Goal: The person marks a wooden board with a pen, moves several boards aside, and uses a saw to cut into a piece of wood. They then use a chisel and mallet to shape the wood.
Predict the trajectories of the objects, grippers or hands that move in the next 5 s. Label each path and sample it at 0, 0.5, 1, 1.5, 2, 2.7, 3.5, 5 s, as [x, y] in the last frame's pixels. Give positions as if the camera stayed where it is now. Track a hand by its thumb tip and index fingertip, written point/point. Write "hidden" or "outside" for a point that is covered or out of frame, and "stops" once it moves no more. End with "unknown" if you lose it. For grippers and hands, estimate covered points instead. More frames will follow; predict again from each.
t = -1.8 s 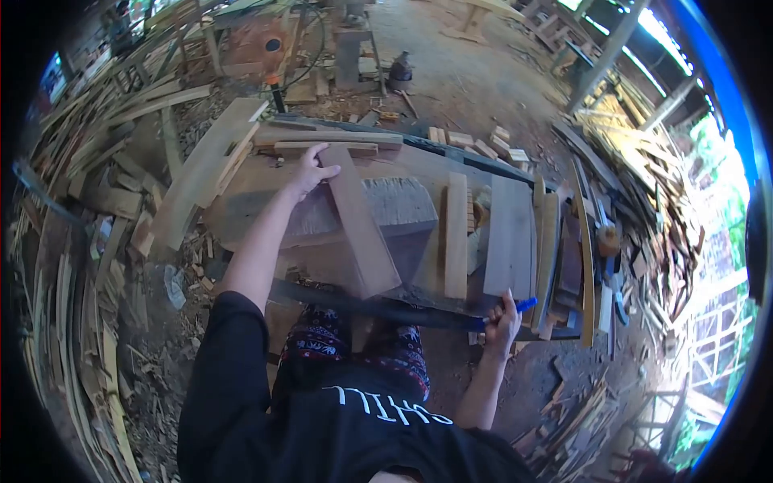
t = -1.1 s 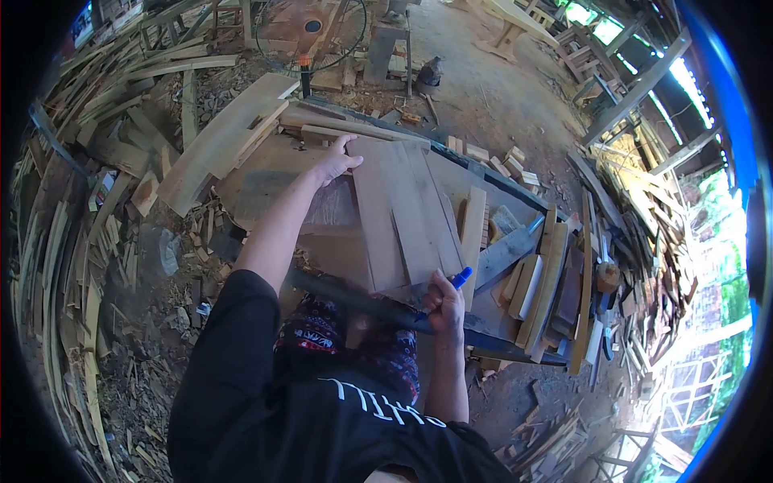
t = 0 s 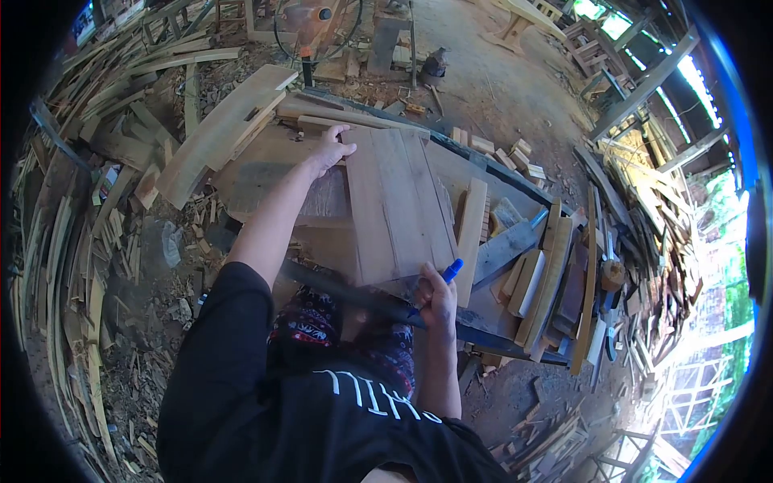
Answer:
blue marker pen: [440, 285] [438, 288] [439, 289] [439, 289] [436, 300] [418, 297] [448, 309] [483, 344]
left hand: [355, 147]/[348, 127] [357, 140]/[345, 125] [355, 140]/[353, 129] [355, 141]/[351, 129] [365, 126]/[360, 122] [369, 130]/[366, 130] [365, 125]/[351, 119] [421, 332]/[426, 324]
right hand: [428, 266]/[430, 276] [428, 266]/[428, 277] [429, 271]/[434, 278] [428, 272]/[432, 278] [423, 283]/[420, 277] [401, 280]/[401, 283] [450, 297]/[437, 291] [546, 349]/[503, 347]

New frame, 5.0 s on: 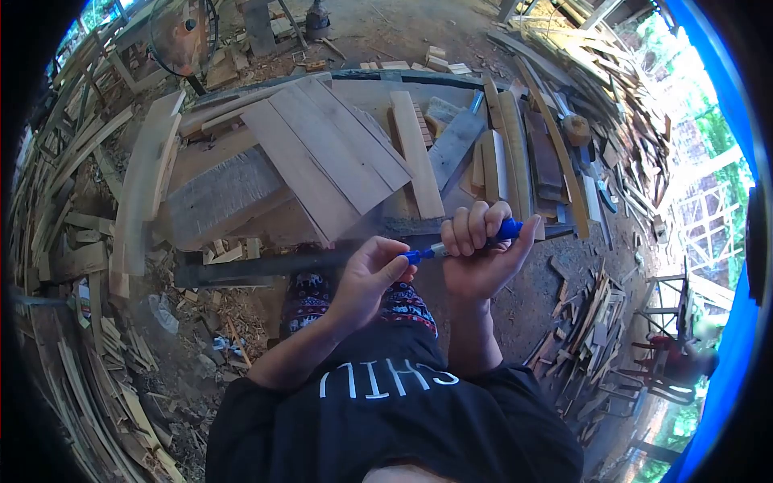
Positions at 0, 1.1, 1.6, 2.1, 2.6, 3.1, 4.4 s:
blue marker pen: [471, 240] [484, 229] [511, 238] [515, 221] [531, 164] stops
flat grey plank: [454, 147] [454, 147] [454, 147] [454, 147] [454, 147] [454, 147] [496, 130]
left hand: [402, 259]/[404, 249] [467, 229]/[461, 225] [495, 230]/[490, 242] [506, 215]/[502, 212] [494, 234]/[492, 221] [477, 247]/[478, 237] [445, 273]/[444, 265]
right hand: [541, 216]/[494, 233] [534, 212]/[515, 218] [563, 220]/[539, 226] [565, 210]/[543, 206] [540, 168]/[544, 160] [530, 177]/[540, 164] [505, 153]/[502, 152]

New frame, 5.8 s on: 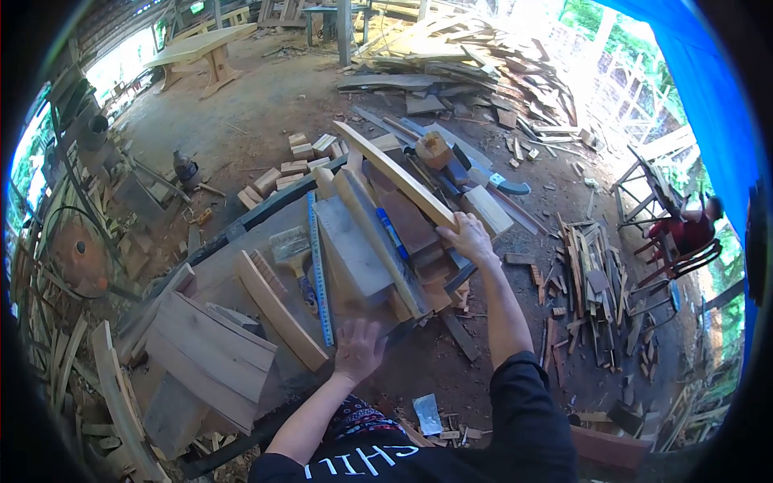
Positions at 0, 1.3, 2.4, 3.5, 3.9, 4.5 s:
long curved pale wood strip: [401, 176] [395, 232] stops
short brown wood block: hidden [432, 212] [353, 260] stops
right hand: [436, 232]/[454, 221] [424, 213]/[448, 206] [430, 201]/[436, 200] [475, 216]/[496, 194] [485, 224]/[510, 210] [482, 226]/[511, 210]

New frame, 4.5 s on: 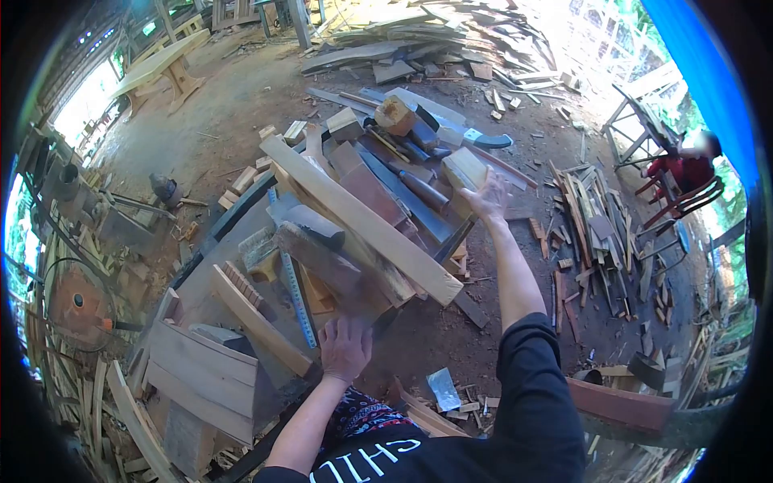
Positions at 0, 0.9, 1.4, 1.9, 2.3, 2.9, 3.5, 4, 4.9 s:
long blue-grey bar: [403, 193] [409, 163] [412, 168] [412, 168] [412, 168] [412, 168] hidden hidden hidden
hand saw with long narrow blade: hidden hidden hidden hidden [412, 189] [334, 248] [258, 381] [245, 392] [255, 379]
right hand: [461, 190]/[491, 167] [449, 190]/[455, 175] [409, 210]/[409, 214] [415, 203]/[410, 220] [425, 194]/[427, 191] [418, 314]/[411, 311] [320, 431]/[321, 430] [304, 442]/[301, 437] [305, 426]/[305, 429]

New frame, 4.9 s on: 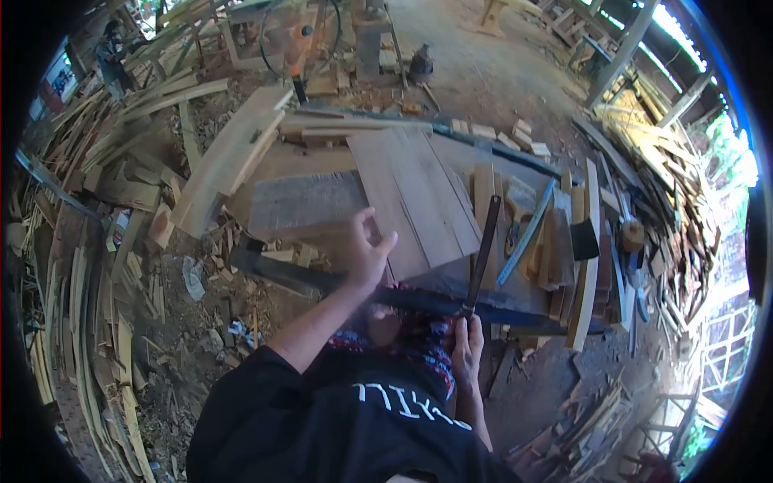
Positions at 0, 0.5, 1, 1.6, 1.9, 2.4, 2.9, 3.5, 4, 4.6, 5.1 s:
narrow wooden board: [384, 205] [354, 215] [357, 231] [366, 232] [365, 232] [365, 242] [358, 246] [361, 252] [354, 253] [348, 234] [351, 213]
hand saw with long narrow blade: [483, 256] [479, 246] [434, 225] [488, 218] [484, 219] [477, 241] [456, 253] [485, 244] [480, 170] [397, 183] [371, 178]
left hand: [395, 236]/[375, 212] [342, 242]/[335, 219] [363, 261]/[355, 246] [397, 268]/[411, 245] [397, 273]/[418, 261] [309, 199]/[315, 183] [302, 199]/[298, 186] [305, 192]/[302, 173] [270, 247]/[277, 238] [341, 271]/[341, 261] [356, 246]/[356, 244]
right hand: [463, 320]/[456, 321] [463, 310]/[456, 312] [412, 293]/[412, 292] [427, 296]/[440, 285] [427, 299]/[438, 292] [431, 309]/[437, 305] [422, 318]/[429, 315] [433, 312]/[436, 310] [453, 249]/[457, 241] [402, 241]/[395, 248] [381, 229]/[388, 236]

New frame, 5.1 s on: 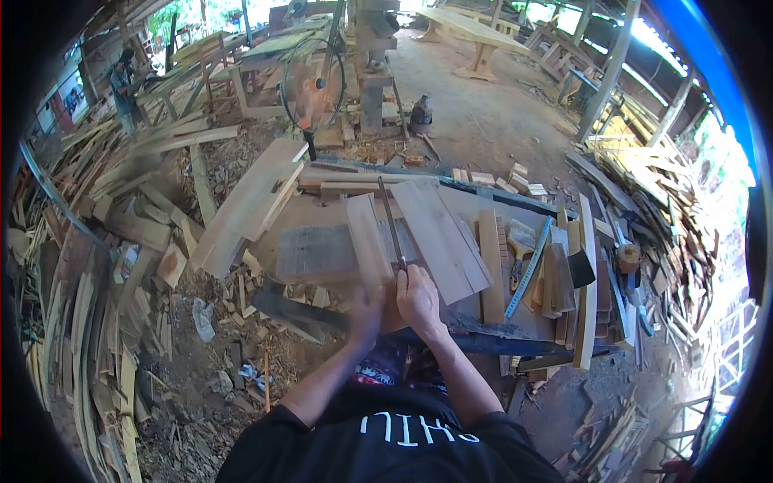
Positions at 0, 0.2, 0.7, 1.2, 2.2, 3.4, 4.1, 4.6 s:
narrow wooden board: [372, 260] [372, 257] [370, 254] [375, 273] [342, 263] [332, 280] [326, 286] [327, 285]
hand saw with long narrow blade: [393, 227] [400, 223] [389, 207] [385, 210] [355, 211] [348, 231] [355, 216] [354, 212]
left hand: [378, 288]/[378, 286] [378, 281]/[372, 281] [355, 192]/[342, 184] [370, 214]/[362, 216] [347, 210]/[344, 207] [350, 219]/[343, 220] stops
right hand: [403, 271]/[408, 278] [411, 273]/[415, 278] [402, 254]/[407, 259] [394, 251]/[402, 255] [355, 258]/[362, 259] [338, 271]/[344, 271] [346, 254]/[350, 255] [350, 250]/[354, 252]

